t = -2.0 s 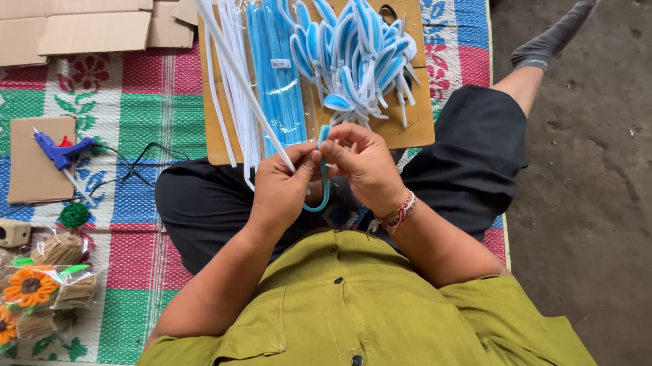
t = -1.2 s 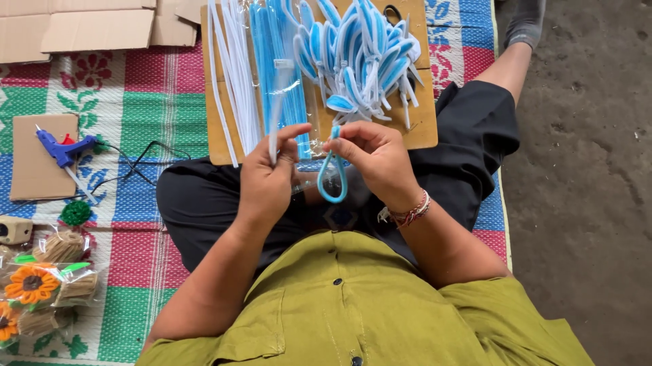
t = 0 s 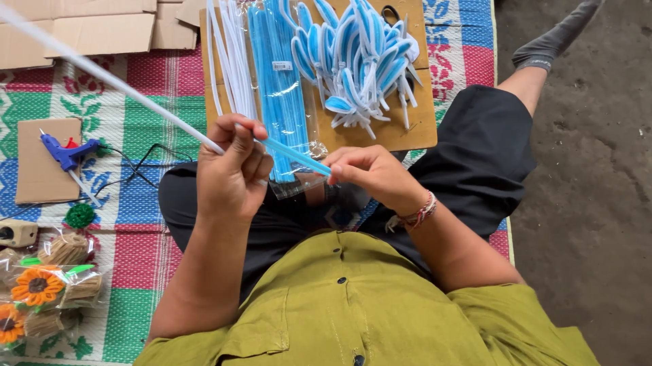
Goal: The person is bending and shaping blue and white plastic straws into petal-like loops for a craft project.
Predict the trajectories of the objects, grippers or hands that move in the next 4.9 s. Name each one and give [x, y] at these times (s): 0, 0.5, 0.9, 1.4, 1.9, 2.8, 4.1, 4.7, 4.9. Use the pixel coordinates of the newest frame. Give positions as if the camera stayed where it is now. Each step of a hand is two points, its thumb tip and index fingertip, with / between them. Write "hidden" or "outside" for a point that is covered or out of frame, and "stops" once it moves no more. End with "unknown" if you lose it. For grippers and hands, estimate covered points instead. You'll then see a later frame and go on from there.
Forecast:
blue pipe cleaner: [295, 157] [301, 161] [296, 152] [306, 163] [313, 148] [320, 143] [316, 147] [301, 147] [305, 154]
white pipe cleaner: [112, 81] [134, 82] [119, 82] [197, 76] [243, 81] [256, 85] [240, 89] [173, 87] [183, 89]
left hand: [237, 123]/[246, 125] [258, 133]/[264, 134] [249, 114]/[255, 114] [279, 117]/[279, 118] [310, 130]/[310, 127] [309, 142]/[321, 132] [321, 147]/[321, 135] [278, 132]/[281, 129] [281, 134]/[285, 132]
right hand: [331, 171]/[331, 186] [335, 179]/[332, 174] [335, 184]/[332, 179] [322, 195]/[317, 193] [312, 155]/[312, 151] [323, 146]/[325, 145] [318, 148]/[322, 149] [303, 166]/[307, 162] [312, 170]/[312, 165]

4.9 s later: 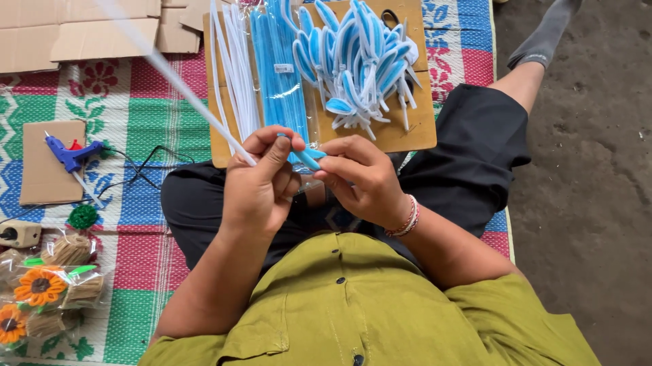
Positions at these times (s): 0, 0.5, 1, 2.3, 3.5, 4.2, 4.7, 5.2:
blue pipe cleaner: [306, 156] [319, 160] [313, 153] [332, 207] [266, 129] [320, 156] [301, 143] [298, 147]
white pipe cleaner: [185, 91] [215, 89] [195, 88] [364, 98] [437, 150] [363, 149] [339, 144] [318, 149]
left hand: [282, 136]/[286, 134] [312, 151]/[312, 149] [303, 141]/[303, 135] [343, 193]/[347, 192] [242, 141]/[233, 134] [319, 176]/[332, 154] [300, 149]/[322, 142] [292, 145]/[317, 148]
right hand: [313, 171]/[312, 166] [321, 163]/[313, 151] [319, 153]/[315, 169] [418, 74]/[408, 40] [480, 71]/[473, 55] [326, 142]/[323, 133] [337, 149]/[309, 123] [322, 152]/[322, 144]

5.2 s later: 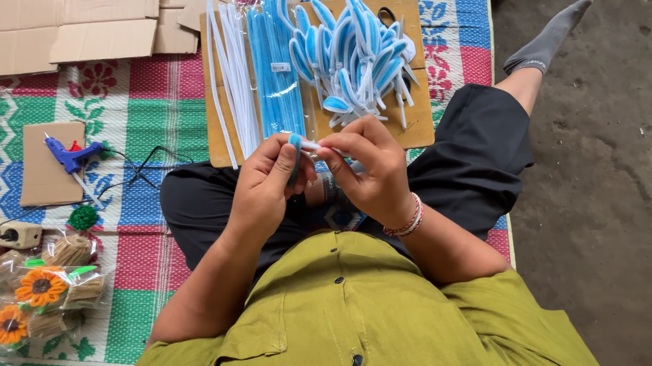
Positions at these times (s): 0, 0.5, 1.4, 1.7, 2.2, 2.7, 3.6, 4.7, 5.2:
blue pipe cleaner: [294, 145] [300, 142] [309, 147] [313, 149] [311, 149] [316, 148] [313, 148] [270, 135] [284, 137]
white pipe cleaner: [314, 147] [314, 148] [318, 151] [322, 150] [324, 152] [317, 142] [341, 158] [265, 129] [267, 131]
left hand: [288, 143]/[314, 146] [299, 147]/[320, 146] [303, 151]/[320, 138] [311, 153]/[322, 148] [306, 150]/[315, 138] [318, 154]/[323, 147] [315, 153]/[316, 180] [269, 134]/[288, 122] [283, 136]/[305, 137]
right hand: [318, 150]/[318, 142] [318, 150]/[316, 145] [319, 153]/[319, 150] [320, 151]/[318, 149] [323, 153]/[321, 151] [322, 152]/[322, 149] [321, 149]/[317, 143] [333, 151]/[327, 142] [336, 150]/[327, 143]

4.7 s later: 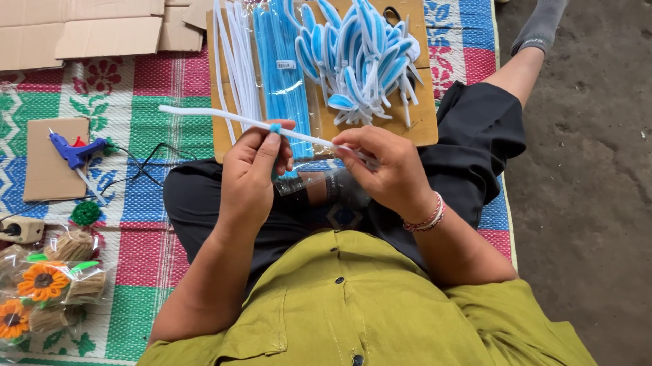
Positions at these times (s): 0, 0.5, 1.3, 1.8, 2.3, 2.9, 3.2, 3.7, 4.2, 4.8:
blue pipe cleaner: [275, 134] [289, 136] hidden hidden hidden hidden hidden hidden hidden [333, 167]
white pipe cleaner: [270, 128] [273, 130] [333, 188] [347, 175] [347, 174] [348, 175] [348, 175] [378, 125] stops
left hand: [274, 134]/[293, 122] [288, 135]/[309, 137] [326, 181]/[322, 193] [331, 202]/[321, 213] [329, 206]/[320, 216] [324, 213]/[314, 224] [323, 214]/[311, 228] [328, 170]/[338, 170] [338, 173]/[342, 181] [329, 171]/[338, 174]
right hand: [337, 151]/[332, 142] [340, 151]/[332, 143] [380, 124]/[381, 132] [363, 133]/[354, 122] [362, 137]/[351, 117] [361, 145]/[351, 139] [359, 146]/[353, 142] [429, 89]/[424, 86] [426, 92]/[424, 92] [430, 83]/[426, 77]

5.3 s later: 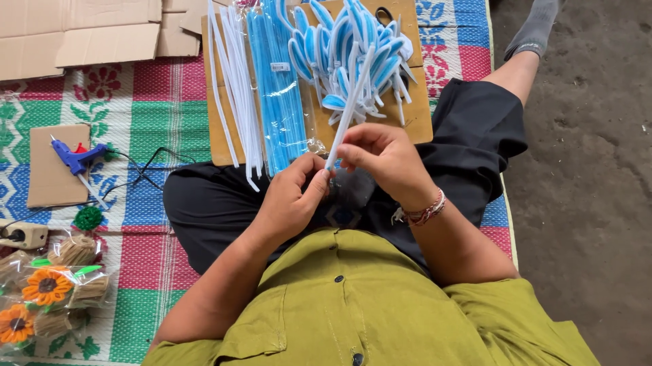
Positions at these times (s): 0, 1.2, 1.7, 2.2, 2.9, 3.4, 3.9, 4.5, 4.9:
blue pipe cleaner: [333, 166] [324, 160] hidden hidden [301, 193] [329, 169] [331, 167] [329, 171] [332, 165]
white pipe cleaner: [349, 107] [365, 124] [339, 118] [339, 127] [365, 172] [342, 127] [327, 131] [305, 158] [331, 130]
left hand: [325, 172]/[331, 179] [324, 159]/[326, 170] [325, 161]/[321, 164] [314, 153]/[319, 160] [327, 170]/[325, 182] [326, 163]/[336, 177] [325, 175]/[337, 169] [322, 177]/[333, 179] [326, 171]/[334, 177]
right hand: [339, 150]/[340, 146] [328, 154]/[326, 157] [330, 154]/[336, 156] [357, 135]/[403, 116] [337, 160]/[330, 172] [338, 161]/[344, 166] [336, 162]/[336, 157] [337, 164]/[334, 171] [340, 157]/[337, 161]

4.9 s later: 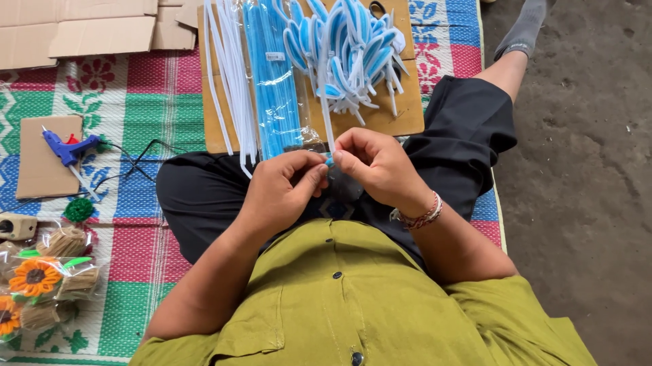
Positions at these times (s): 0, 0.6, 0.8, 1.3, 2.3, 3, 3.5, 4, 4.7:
blue pipe cleaner: [329, 162] [326, 164] [327, 165] [323, 162] hidden [311, 170] [307, 162] [309, 157] [307, 152]
white pipe cleaner: [328, 127] [301, 141] [301, 147] [306, 148] [328, 154] [309, 139] [301, 162] [304, 163] [310, 163]
left hand: [323, 168]/[331, 174] [321, 169]/[331, 176] [320, 168]/[328, 177] [323, 167]/[311, 165] [324, 162]/[331, 154] [296, 141]/[314, 135] [291, 134]/[306, 130] [295, 133]/[306, 129] [295, 134]/[300, 131]
right hand: [337, 154]/[334, 159] [333, 155]/[328, 155] [335, 158]/[328, 157] [332, 158]/[331, 158] [330, 149]/[330, 152] [337, 148]/[332, 144] [315, 164]/[315, 168] [317, 165]/[304, 167] [311, 161]/[303, 173]

